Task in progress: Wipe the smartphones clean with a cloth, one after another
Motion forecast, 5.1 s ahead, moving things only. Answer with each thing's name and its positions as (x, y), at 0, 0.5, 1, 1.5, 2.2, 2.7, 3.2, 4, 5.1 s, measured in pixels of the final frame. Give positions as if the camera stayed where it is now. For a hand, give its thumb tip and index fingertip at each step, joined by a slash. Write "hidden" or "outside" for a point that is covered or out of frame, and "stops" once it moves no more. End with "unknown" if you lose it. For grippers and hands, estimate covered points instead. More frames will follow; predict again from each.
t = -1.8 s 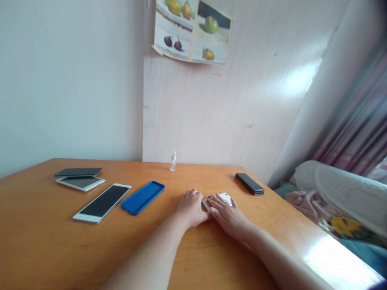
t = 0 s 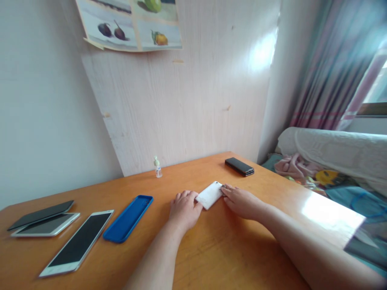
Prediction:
small grey cleaning cloth: (223, 190) (220, 190) (213, 194) (208, 195) (219, 185) (216, 183) (214, 185) (201, 192) (216, 188)
left hand: (200, 203)/(199, 199) (200, 203)/(199, 199) (196, 202)/(198, 199) (194, 201)/(198, 199) (201, 201)/(199, 199) (207, 208)/(199, 199) (206, 208)/(199, 199) (204, 206)/(189, 183) (206, 208)/(200, 198)
right hand: (225, 199)/(219, 193) (225, 201)/(217, 193) (222, 206)/(209, 198) (216, 208)/(204, 201) (216, 194)/(214, 186) (214, 194)/(211, 186) (212, 193)/(209, 187) (204, 201)/(199, 193) (216, 200)/(211, 192)

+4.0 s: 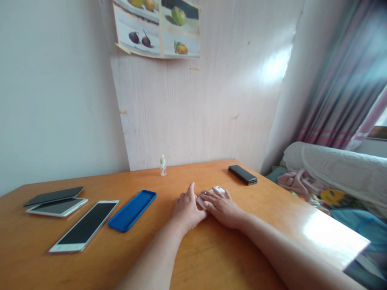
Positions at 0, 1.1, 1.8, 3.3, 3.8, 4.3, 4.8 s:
small grey cleaning cloth: (203, 194) (218, 191) (224, 195) (219, 188) (215, 189) (220, 186) (221, 188)
left hand: (205, 208)/(192, 184) (207, 210)/(202, 200) (206, 211)/(201, 199) (205, 210)/(197, 191) (206, 210)/(196, 188) (206, 210)/(195, 186) (206, 210)/(197, 190)
right hand: (206, 203)/(201, 195) (218, 204)/(213, 195) (225, 206)/(221, 202) (217, 198)/(214, 189) (212, 199)/(209, 192) (214, 195)/(214, 187) (216, 197)/(215, 188)

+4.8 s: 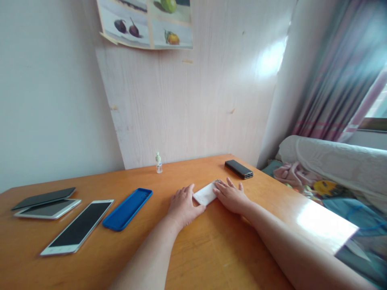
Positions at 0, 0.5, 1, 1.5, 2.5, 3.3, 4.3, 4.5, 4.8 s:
small grey cleaning cloth: (217, 183) (219, 185) (221, 189) (217, 192) (205, 190) (199, 193) (223, 187) (223, 185) (224, 181)
left hand: (202, 205)/(194, 186) (203, 206)/(198, 194) (203, 207)/(198, 195) (202, 206)/(198, 195) (202, 205)/(194, 188) (200, 205)/(190, 181) (202, 206)/(200, 196) (202, 204)/(201, 198) (201, 195)/(201, 197)
right hand: (212, 192)/(212, 184) (216, 197)/(213, 187) (218, 198)/(215, 193) (218, 200)/(213, 200) (208, 198)/(201, 193) (203, 203)/(196, 194) (224, 190)/(219, 190) (224, 187)/(220, 185) (224, 180)/(221, 180)

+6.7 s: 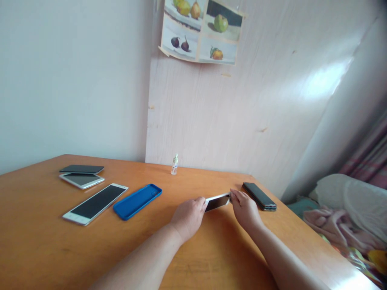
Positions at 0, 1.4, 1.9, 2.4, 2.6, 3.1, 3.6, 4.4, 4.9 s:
white smartphone: (216, 202) (216, 203) (219, 203) (218, 203) (217, 204) (218, 204) (218, 204) (222, 206) (223, 207)
small grey cleaning cloth: (232, 196) (217, 203) (237, 193) (227, 198) (218, 203) (215, 204) (210, 206) (233, 199) (233, 201)
left hand: (206, 204)/(203, 210) (207, 205)/(205, 210) (207, 205)/(205, 210) (208, 205)/(205, 210) (208, 205)/(205, 210) (208, 205)/(205, 211) (207, 207)/(207, 211) (213, 212)/(210, 216) (214, 214)/(211, 216)
right hand: (231, 194)/(227, 191) (220, 201)/(215, 196) (240, 192)/(237, 191) (227, 199)/(225, 196) (222, 201)/(219, 199) (220, 200)/(217, 201) (216, 202)/(213, 204) (233, 194)/(235, 201) (232, 197)/(234, 204)

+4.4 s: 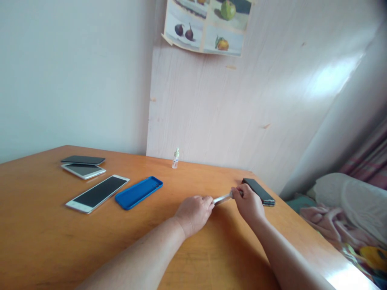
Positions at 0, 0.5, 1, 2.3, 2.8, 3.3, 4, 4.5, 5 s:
small grey cleaning cloth: (233, 193) (232, 195) (236, 193) (234, 194) (241, 192) (233, 194) (237, 193) (238, 192) (229, 196)
right hand: (232, 189)/(234, 195) (232, 191)/(233, 198) (235, 189)/(236, 196) (233, 190)/(234, 196) (241, 187)/(241, 193) (234, 189)/(234, 195) (237, 189)/(237, 194) (238, 188)/(238, 195) (231, 190)/(231, 196)

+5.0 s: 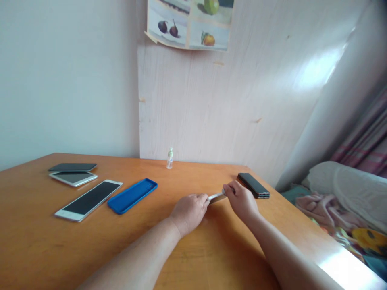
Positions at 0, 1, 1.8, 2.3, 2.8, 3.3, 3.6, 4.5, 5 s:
white smartphone: (218, 197) (216, 195) (214, 193) (213, 187) (211, 193) (214, 192) stops
small grey cleaning cloth: (224, 192) (231, 191) (229, 187) (233, 181) (215, 191) (228, 177) (224, 182) stops
left hand: (208, 202)/(206, 205) (205, 198)/(203, 204) (202, 194)/(199, 201) (199, 192)/(197, 186) (208, 198)/(211, 191) (209, 195)/(210, 193) (209, 196)/(209, 196) stops
right hand: (226, 186)/(226, 192) (232, 186)/(233, 194) (226, 189)/(226, 191) (229, 185)/(229, 188) (220, 195)/(212, 190) (231, 181)/(228, 179) (226, 184)/(223, 186) (228, 183)/(227, 189) (226, 185)/(226, 191)

